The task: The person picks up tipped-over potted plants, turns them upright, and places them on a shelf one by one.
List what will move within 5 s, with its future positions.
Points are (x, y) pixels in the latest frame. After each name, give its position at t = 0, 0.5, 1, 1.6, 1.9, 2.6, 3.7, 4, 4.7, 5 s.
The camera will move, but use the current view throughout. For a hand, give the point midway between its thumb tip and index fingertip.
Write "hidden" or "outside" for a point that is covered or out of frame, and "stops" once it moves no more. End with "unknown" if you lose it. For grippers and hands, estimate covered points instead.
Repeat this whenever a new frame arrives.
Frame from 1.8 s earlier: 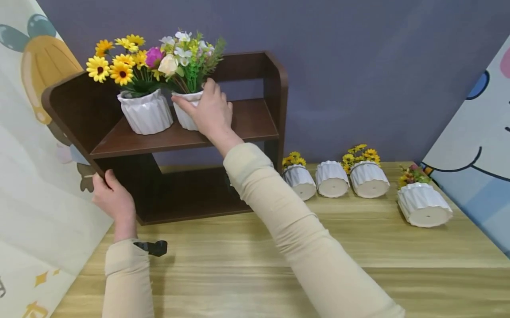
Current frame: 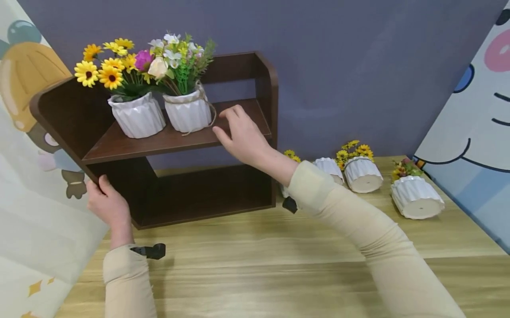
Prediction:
right hand: (218, 121) (234, 135) (253, 142) (279, 150) (296, 150) (324, 156) (354, 169) (357, 170) (369, 174) (375, 174)

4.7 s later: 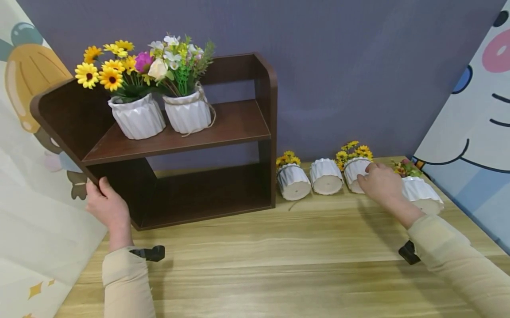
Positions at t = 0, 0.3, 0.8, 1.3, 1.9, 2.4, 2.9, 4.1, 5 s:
right hand: (369, 174) (374, 175) (381, 174) (396, 179) (400, 185) (401, 186) (403, 189) (409, 191) (418, 192)

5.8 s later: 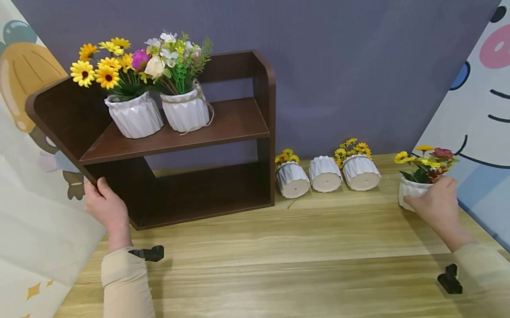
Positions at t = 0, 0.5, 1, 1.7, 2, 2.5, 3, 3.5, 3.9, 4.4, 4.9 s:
white pot with yellow daisies and red rose: (419, 184) (427, 188) (428, 188) (428, 187) (429, 187) (430, 187) (425, 186) (412, 174) (398, 161) (382, 150) (365, 147)
right hand: (429, 190) (436, 197) (439, 196) (443, 190) (444, 189) (443, 188) (436, 187) (421, 175) (407, 159) (389, 145) (373, 140)

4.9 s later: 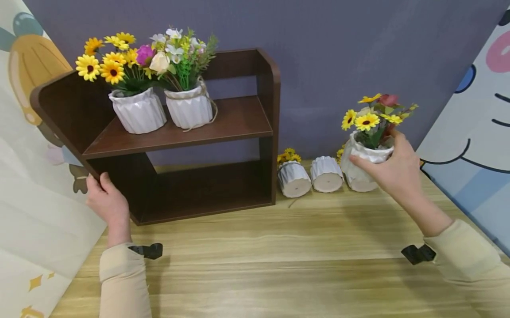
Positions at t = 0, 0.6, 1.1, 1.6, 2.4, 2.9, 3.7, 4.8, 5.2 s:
white pot with yellow daisies and red rose: (368, 148) (347, 147) (324, 155) (308, 159) (274, 149) (254, 141) (232, 113) (230, 100) (230, 96)
right hand: (377, 142) (353, 143) (328, 151) (312, 155) (279, 145) (258, 137) (234, 109) (231, 95) (231, 91)

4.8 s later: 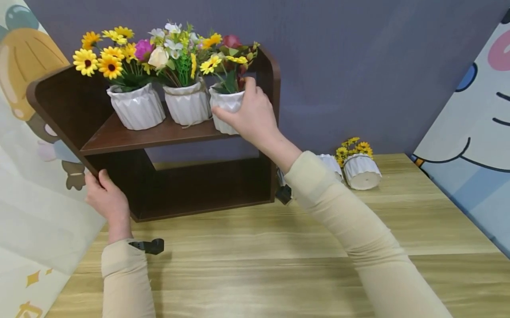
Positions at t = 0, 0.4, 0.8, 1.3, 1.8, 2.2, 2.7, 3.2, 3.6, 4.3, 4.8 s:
white pot with yellow daisies and red rose: (229, 97) (230, 93) (231, 90) stops
right hand: (231, 92) (231, 88) (232, 83) (232, 81) (234, 80) (237, 85) (237, 100) (236, 112) (237, 124) (251, 131) (277, 128)

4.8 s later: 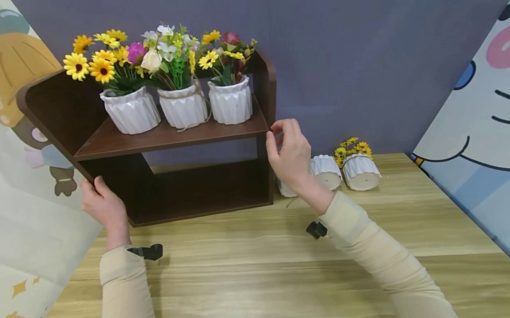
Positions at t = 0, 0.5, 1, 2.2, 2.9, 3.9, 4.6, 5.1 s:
white pot with small yellow flowers and twine: (288, 183) (288, 183) (288, 183) (289, 173) (287, 173) (291, 177) (297, 182) (305, 186)
right hand: (273, 130) (287, 127) (287, 143) (283, 168) (286, 171) (293, 182) (303, 186) (311, 192)

